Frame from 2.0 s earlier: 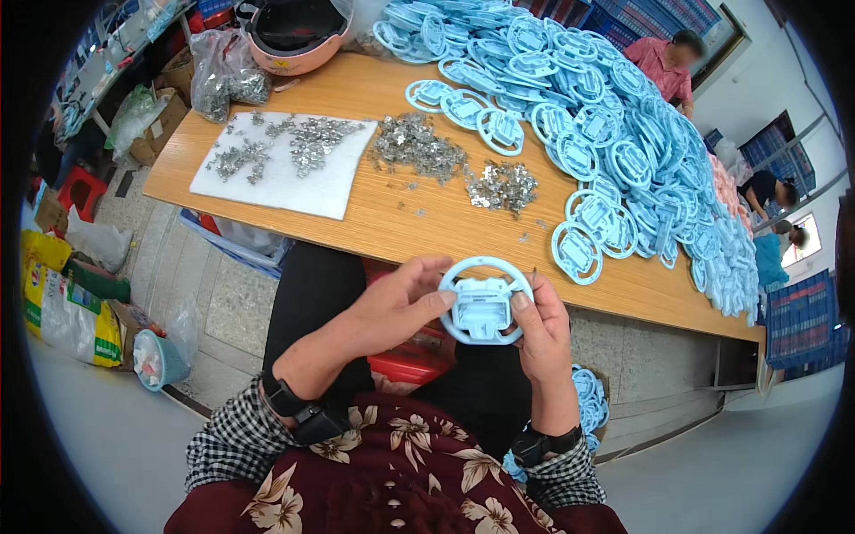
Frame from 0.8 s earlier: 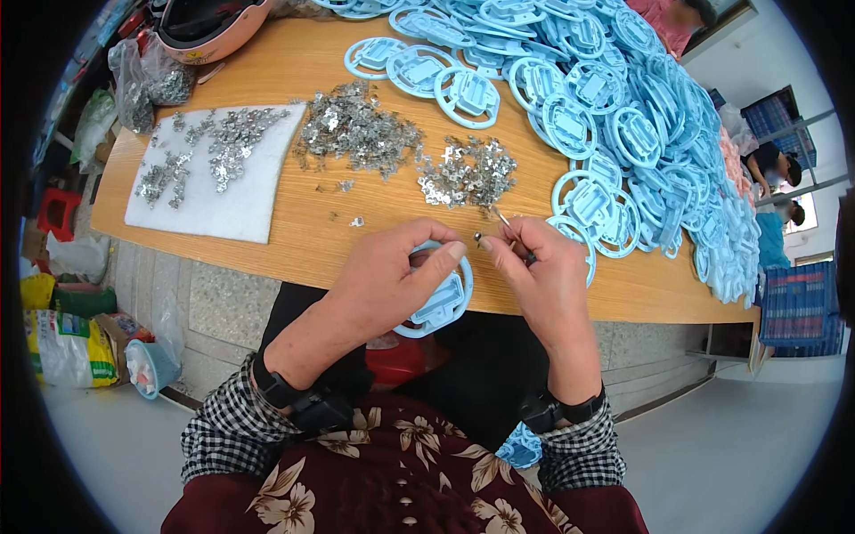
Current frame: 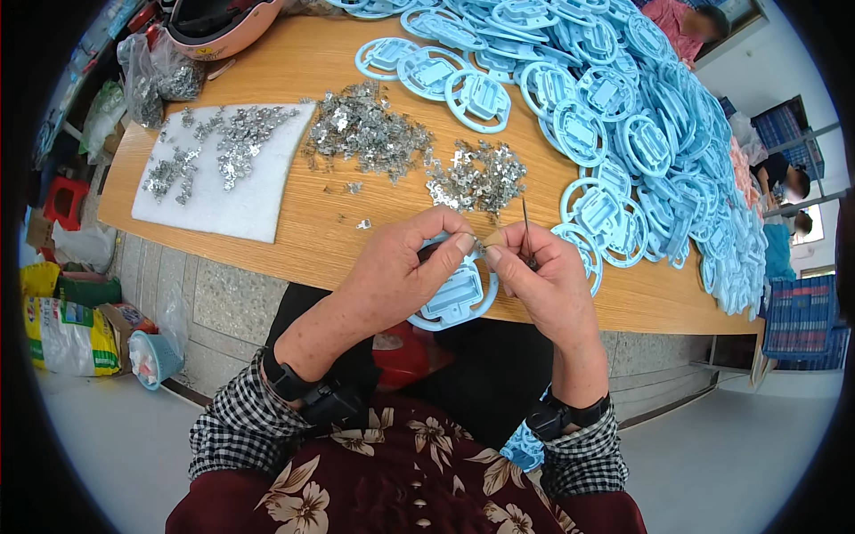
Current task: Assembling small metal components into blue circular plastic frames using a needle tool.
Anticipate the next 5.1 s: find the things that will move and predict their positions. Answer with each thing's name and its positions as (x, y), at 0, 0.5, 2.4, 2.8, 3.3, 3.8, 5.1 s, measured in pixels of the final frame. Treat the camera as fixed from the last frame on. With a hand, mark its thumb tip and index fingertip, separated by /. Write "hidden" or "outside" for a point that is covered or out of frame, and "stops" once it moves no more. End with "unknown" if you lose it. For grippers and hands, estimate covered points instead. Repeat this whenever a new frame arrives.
blue circular plastic frame: (450, 283) (437, 282) (447, 287) (450, 280) (446, 309) (412, 301) (434, 336)
needle tool: (528, 238) (504, 266) hidden hidden (504, 288) (495, 300) (513, 323)
small metal component: (478, 244) (473, 267) hidden hidden hidden hidden hidden
left hand: (465, 244)/(461, 248) (434, 241)/(447, 242) (439, 238)/(449, 235) (440, 234)/(450, 229) (435, 274)/(453, 247) (416, 280)/(455, 273) (444, 312)/(487, 320)
right hand: (490, 255)/(490, 254) (476, 279)/(487, 276) (494, 307)/(484, 269) (502, 306)/(489, 276) (496, 308)/(478, 298) (493, 318)/(482, 300) (489, 335)/(474, 338)

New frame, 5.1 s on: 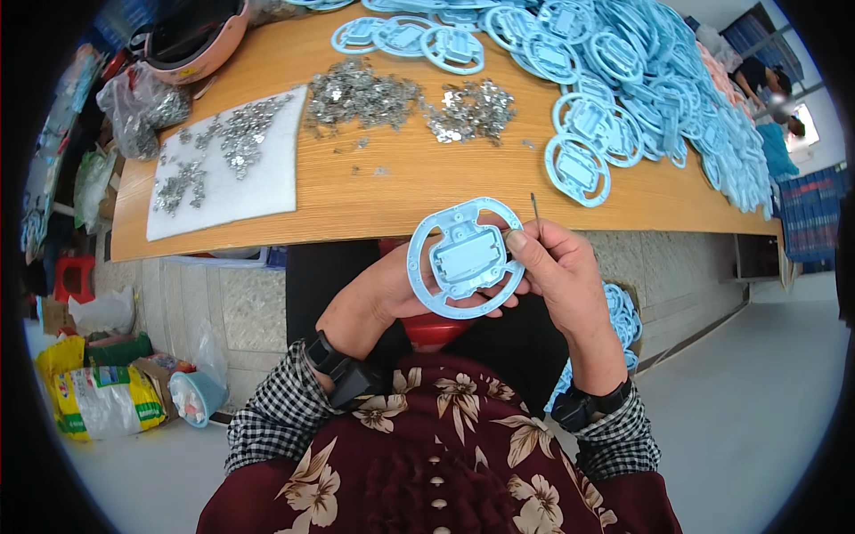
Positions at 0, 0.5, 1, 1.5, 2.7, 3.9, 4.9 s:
blue circular plastic frame: (466, 258) (648, 315) (612, 355) (610, 379) hidden hidden hidden
needle tool: (537, 222) (684, 314) hidden hidden hidden hidden (573, 416)
cardboard box of blue frames: (612, 331) (612, 331) (612, 331) (612, 331) (616, 351) (591, 349) (583, 348)
left hand: (469, 225)/(513, 231) (477, 257)/(495, 262) (482, 271)/(489, 270) (510, 270)/(515, 271) (529, 293)/(527, 295) stops
right hand: (517, 237)/(504, 249) (673, 314)/(666, 325) (629, 358)/(628, 366) (587, 380)/(577, 394) (572, 404)/(567, 415) stops

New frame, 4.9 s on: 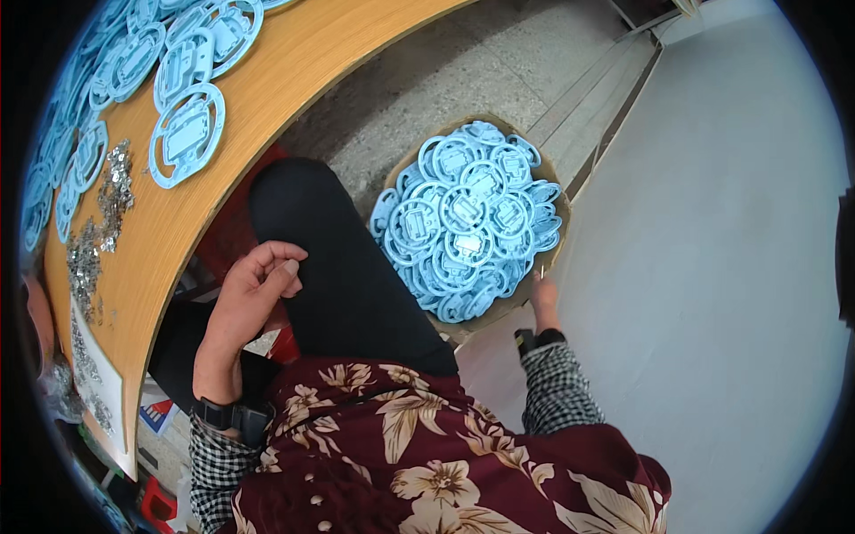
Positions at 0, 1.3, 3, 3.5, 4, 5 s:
blue circular plastic frame: (91, 155) (91, 155) (91, 155) (91, 155) (87, 145) (150, 356)
needle tool: (541, 274) (542, 275) hidden hidden hidden (134, 285)
cardboard box of blue frames: (468, 223) (468, 228) (421, 243) stops
left hand: (289, 266)/(298, 259) (288, 262)/(297, 261) (251, 308)/(259, 289) (224, 369)/(230, 341) (180, 384)/(184, 357) (134, 357)/(139, 325)
right hand: (531, 268)/(537, 279) (535, 274)/(542, 284) (439, 226)/(437, 210) (121, 168)/(123, 139) (96, 172)/(99, 110) (141, 324)/(149, 313)

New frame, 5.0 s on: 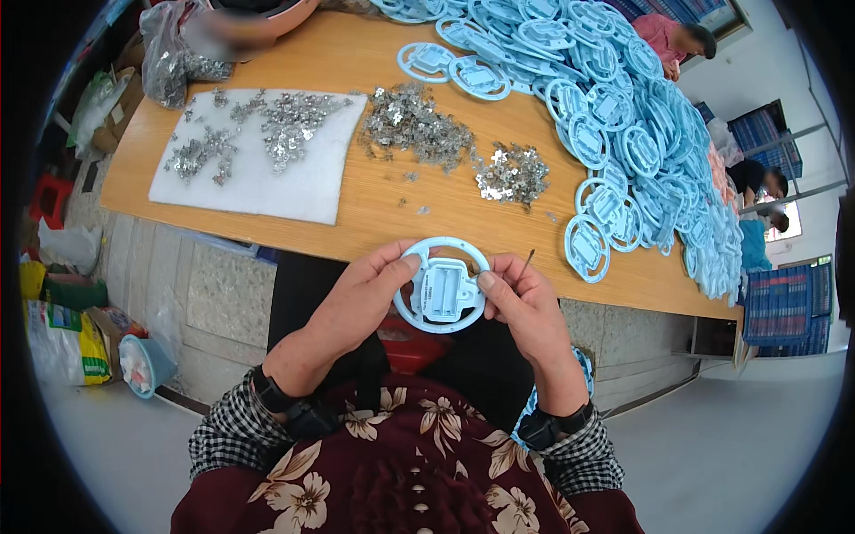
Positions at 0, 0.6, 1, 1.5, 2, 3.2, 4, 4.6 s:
blue circular plastic frame: (441, 284) (433, 278) (396, 284) (397, 291) (401, 295) (444, 282) stops
needle tool: (525, 266) (519, 257) (496, 244) (518, 223) (536, 206) (525, 259) (513, 278) (478, 280)
left hand: (413, 255)/(435, 247) (408, 248)/(430, 243) (379, 245)/(401, 238) (380, 244)/(403, 239) (389, 248)/(411, 245) (441, 234)/(456, 238) (452, 248)/(451, 240) (442, 238)/(451, 234)
right hand: (482, 274)/(476, 269) (477, 268)/(468, 265) (465, 240)/(467, 232) (566, 234)/(569, 228) (535, 214)/(539, 211) (484, 263)/(483, 264) (487, 267)/(493, 251) (492, 279)/(483, 257)

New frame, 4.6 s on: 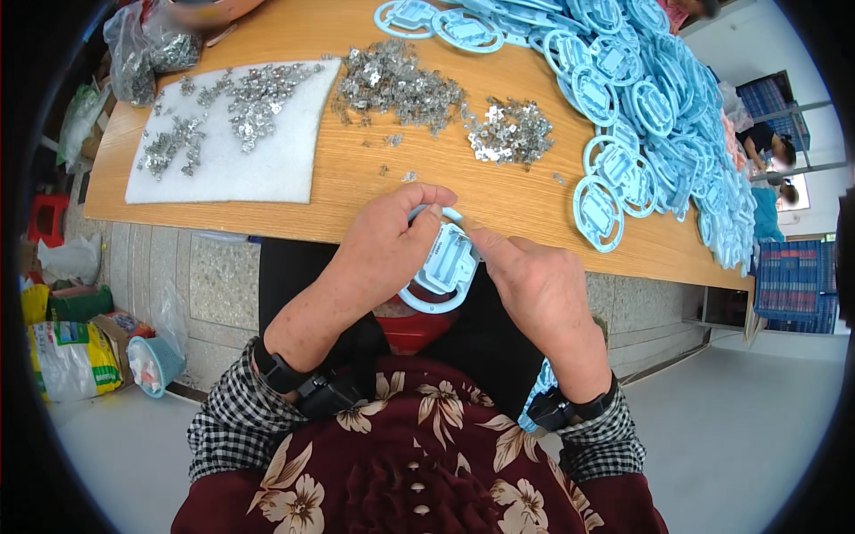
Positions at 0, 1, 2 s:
blue circular plastic frame: (438, 259) (425, 248) (382, 259)
needle tool: (477, 256) (457, 225) (478, 202)
left hand: (433, 211)/(444, 205) (419, 218)/(456, 205) (366, 245)/(377, 208)
right hand: (493, 255)/(482, 230) (470, 257)/(468, 224) (461, 223)/(453, 217)

